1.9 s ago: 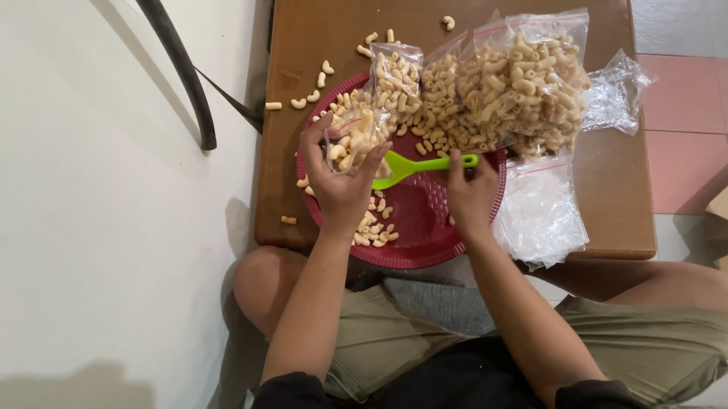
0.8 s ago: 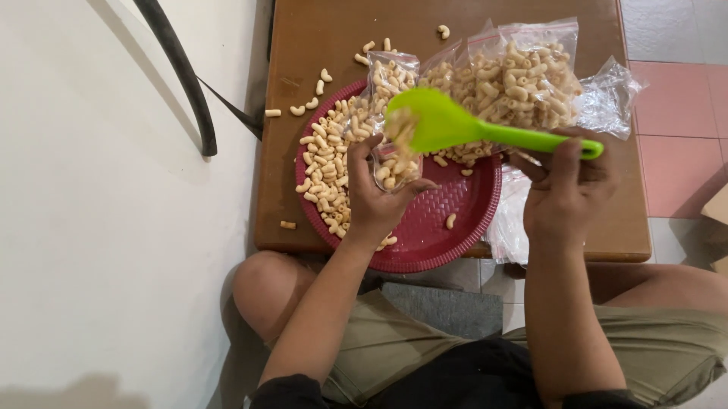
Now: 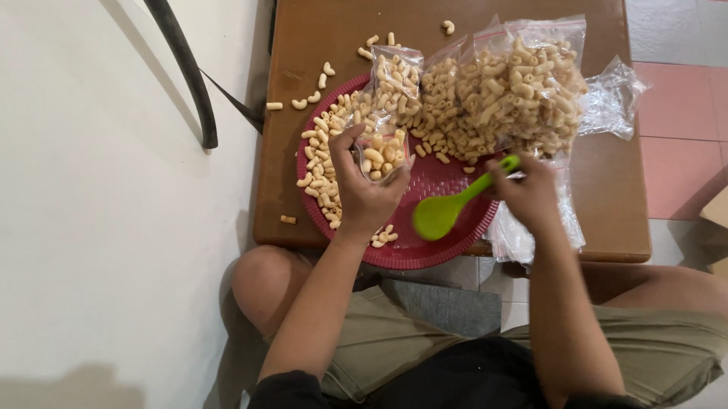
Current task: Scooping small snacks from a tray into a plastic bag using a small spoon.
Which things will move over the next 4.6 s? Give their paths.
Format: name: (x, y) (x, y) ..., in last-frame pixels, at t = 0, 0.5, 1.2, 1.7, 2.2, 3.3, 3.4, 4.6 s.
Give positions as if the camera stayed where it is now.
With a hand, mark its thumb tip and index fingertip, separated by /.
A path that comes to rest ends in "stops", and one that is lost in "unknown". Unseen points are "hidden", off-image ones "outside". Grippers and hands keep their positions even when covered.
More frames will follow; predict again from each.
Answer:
green plastic spoon: (463, 199) (448, 187) (489, 141) (550, 136) (457, 195) (484, 164) stops
small zip bag of snacks: (382, 155) (377, 152) (402, 160) (396, 161) (401, 170) (438, 162) (437, 164) (435, 179)
left hand: (408, 168)/(365, 129) (406, 165)/(361, 126) (422, 174)/(380, 136) (417, 176)/(376, 139) (425, 175)/(382, 156) (445, 196)/(427, 151) (443, 192)/(429, 154) (437, 187)/(414, 140)
right hand: (486, 166)/(494, 172) (484, 159)/(484, 167) (574, 158)/(568, 145) (639, 131)/(644, 137) (435, 209)/(449, 148) (442, 193)/(442, 168) (442, 191)/(441, 171) (441, 168)/(436, 179)

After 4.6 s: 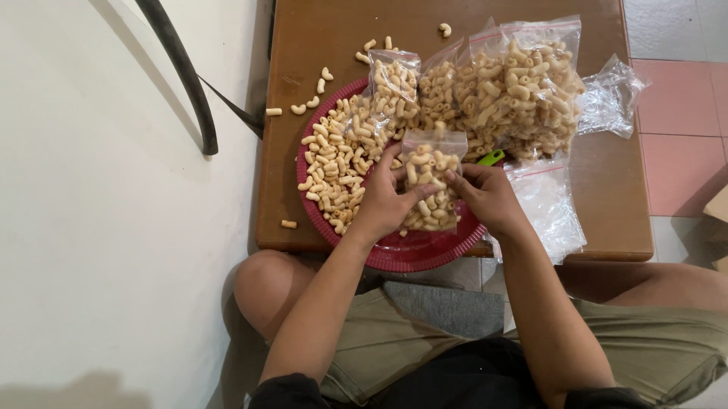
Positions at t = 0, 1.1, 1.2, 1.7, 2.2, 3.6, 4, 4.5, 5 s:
small zip bag of snacks: (431, 182) (428, 185) (430, 184) (427, 191) (424, 195) (438, 179) (435, 177) (433, 184) (436, 187)
left hand: (433, 189)/(410, 143) (431, 180)/(411, 157) (439, 195)/(413, 157) (422, 173)/(413, 158) (417, 157)/(417, 180) (418, 161)/(416, 159) (413, 162)/(411, 165) (422, 168)/(416, 168) (435, 177)/(428, 173)
right hand: (437, 171)/(433, 181) (433, 174)/(436, 187) (437, 171)/(438, 182) (428, 177)/(431, 187) (425, 172)/(430, 189) (470, 154)/(475, 153) (476, 160)/(482, 163) (464, 167)/(477, 156) (465, 168)/(470, 168)

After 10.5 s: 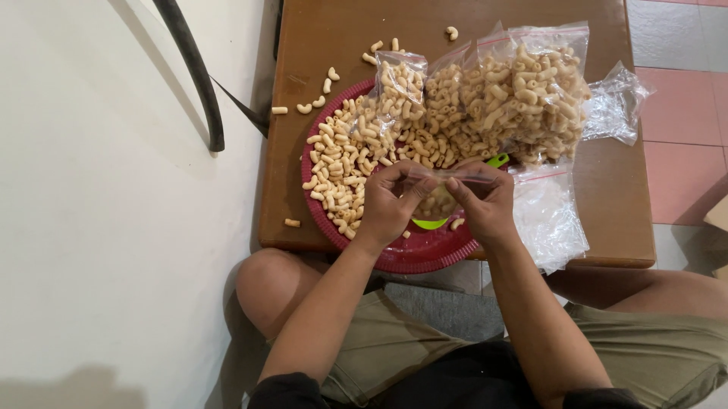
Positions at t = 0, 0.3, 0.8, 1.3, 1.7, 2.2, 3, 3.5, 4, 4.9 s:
small zip bag of snacks: (437, 197) (438, 198) (435, 192) (435, 188) (444, 185) (417, 141) (424, 90) stops
small clear zip bag: hidden hidden hidden hidden hidden hidden hidden (537, 213) (538, 211) (485, 200)
left hand: (436, 179)/(433, 178) (445, 185)/(440, 181) (433, 182)/(424, 180) (423, 175)/(412, 174) (452, 219)/(444, 177) (434, 183)/(412, 143) (419, 159)/(406, 145) (462, 199)/(454, 188) (471, 202)/(468, 193) (468, 195)/(465, 191)
right hand: (444, 179)/(448, 181) (443, 180)/(445, 183) (444, 178)/(451, 176) (475, 167)/(476, 171) (501, 154)/(487, 156) (438, 174)/(438, 156) (464, 145)/(476, 129) (499, 192)/(523, 176) (510, 185)/(520, 176) (485, 184)/(480, 168)

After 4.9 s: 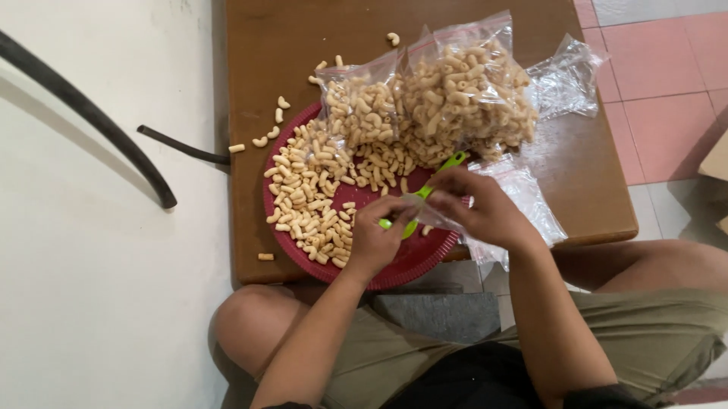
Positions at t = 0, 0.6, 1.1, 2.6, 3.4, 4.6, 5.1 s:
small clear zip bag: (438, 214) (418, 160) (333, 151) (367, 180) (349, 193) (357, 185) (317, 173)
left hand: (422, 210)/(419, 206) (378, 188)/(379, 192) (349, 180)/(338, 197) (365, 197)/(360, 198) (333, 198)/(330, 187) (379, 196)/(354, 160) (343, 183)/(307, 152)
right hand: (435, 198)/(428, 182) (464, 148)/(470, 160) (350, 208)/(360, 178) (394, 194)/(398, 190) (372, 213)/(366, 209) (390, 188)/(390, 171) (448, 190)/(438, 175)

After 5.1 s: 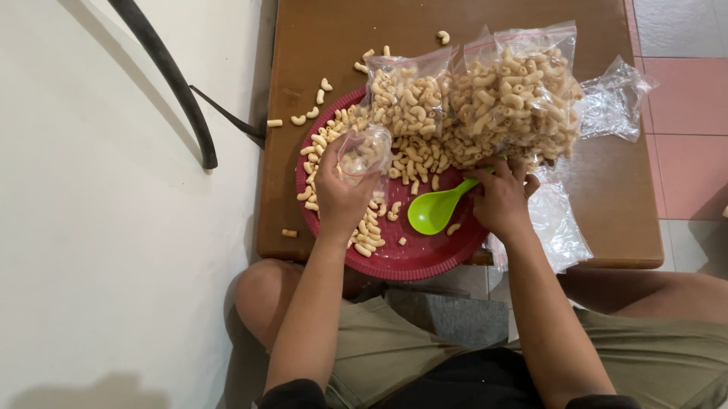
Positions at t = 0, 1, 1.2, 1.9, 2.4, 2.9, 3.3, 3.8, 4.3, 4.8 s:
green plastic spoon: (457, 192) (486, 185) (496, 171) (443, 173) (486, 143) (504, 157) (448, 168) (486, 157) (489, 146) (503, 151)
small clear zip bag: (364, 155) (352, 151) (349, 152) (351, 149) (390, 160) (378, 157) (363, 152) (381, 159) (397, 167) (389, 159)
left hand: (385, 169)/(356, 134) (364, 164)/(331, 125) (372, 162)/(330, 126) (372, 162)/(325, 124) (410, 172)/(375, 134) (398, 175)/(364, 132) (389, 168)/(343, 125) (400, 175)/(366, 134) (415, 181)/(384, 140) (406, 172)/(375, 138)
right hand: (478, 193)/(470, 177) (496, 161)/(506, 159) (509, 158)/(522, 158) (476, 155)/(481, 169) (550, 148)/(548, 151) (540, 146)/(546, 151) (475, 159)/(477, 166) (534, 143)/(532, 151) (551, 147)/(550, 153) (563, 156)/(563, 158)

